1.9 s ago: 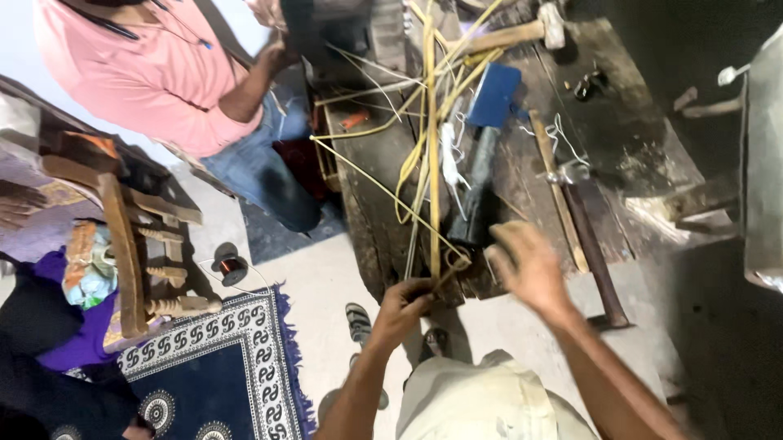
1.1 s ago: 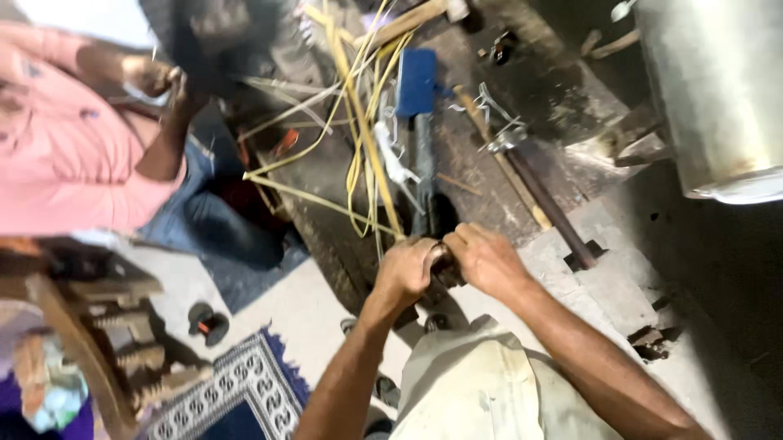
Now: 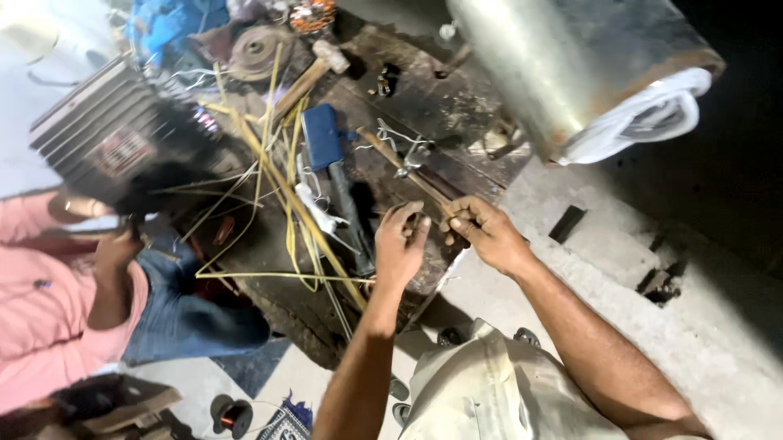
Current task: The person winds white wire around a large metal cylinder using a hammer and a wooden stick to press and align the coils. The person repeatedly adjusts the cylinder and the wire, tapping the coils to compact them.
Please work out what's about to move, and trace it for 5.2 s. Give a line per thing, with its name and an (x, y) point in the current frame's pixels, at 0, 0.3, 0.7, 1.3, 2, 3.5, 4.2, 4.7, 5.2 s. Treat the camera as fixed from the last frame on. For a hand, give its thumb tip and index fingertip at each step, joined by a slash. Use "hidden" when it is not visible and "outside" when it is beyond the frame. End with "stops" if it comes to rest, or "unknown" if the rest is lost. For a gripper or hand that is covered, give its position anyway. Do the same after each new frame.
small bamboo sliver: (438, 220) (458, 223) (480, 228) (497, 235) (535, 232) hidden hidden hidden hidden
left hand: (426, 222)/(420, 205) (453, 226)/(454, 213) (473, 242)/(470, 222) (486, 244)/(479, 237) (525, 227)/(525, 225) (580, 148)/(586, 66) (591, 158)/(565, 75) (611, 23)/outside (607, 25)/outside
right hand: (453, 221)/(446, 211) (466, 233)/(468, 218) (502, 247)/(496, 230) (516, 253)/(515, 241) (545, 244)/(546, 236) (557, 148)/(571, 122) (546, 155)/(552, 156) (575, 169)/(582, 118) (573, 175)/(573, 131)

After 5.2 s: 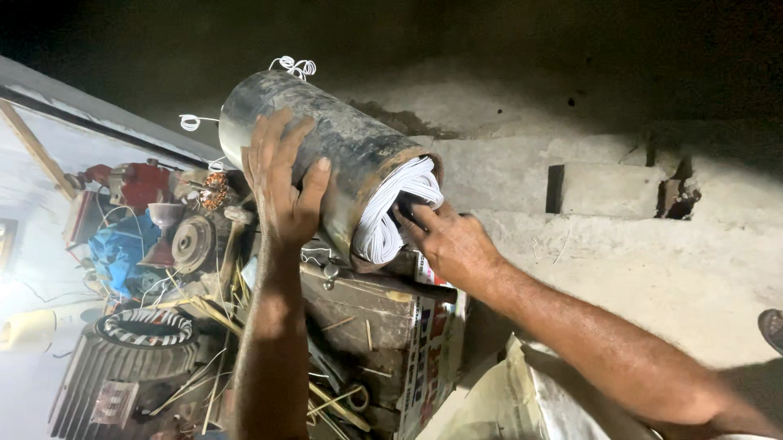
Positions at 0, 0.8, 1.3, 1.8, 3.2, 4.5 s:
ball-peen hammer with dark handle: (389, 282) (389, 282) (389, 282) (389, 282) (389, 282) (345, 287)
left hand: (325, 167)/(310, 126) (326, 167)/(315, 132) (329, 162)/(319, 128) (337, 157)/(322, 124) (304, 282)/(294, 269) (328, 343)/(324, 337)
right hand: (427, 244)/(401, 212) (420, 240)/(389, 204) (417, 245)/(390, 205) (425, 224)/(401, 185) (458, 250)/(442, 230) (407, 294)/(396, 270)

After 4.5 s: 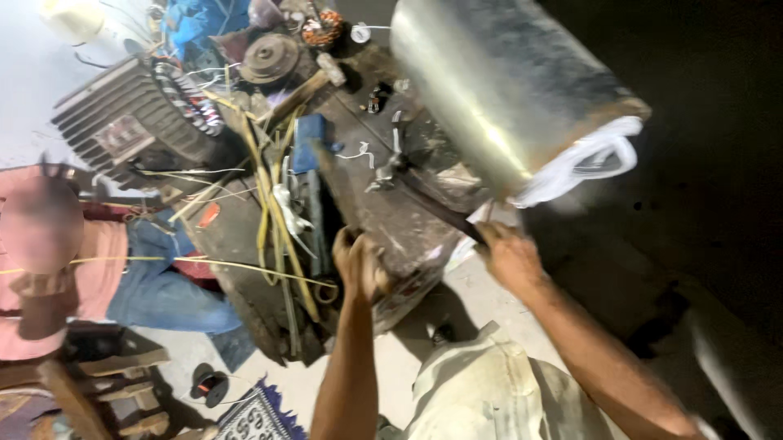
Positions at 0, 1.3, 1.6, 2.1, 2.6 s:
flat wooden stick: (345, 208) (766, 296) outside outside (649, 306)
left hand: (365, 237)/(364, 229) (678, 207)/(645, 211) (678, 200)/(680, 199) (698, 182)/(653, 193) (605, 180)/(585, 204)
right hand: (472, 251)/(477, 225) outside outside outside (612, 308)/(610, 295)

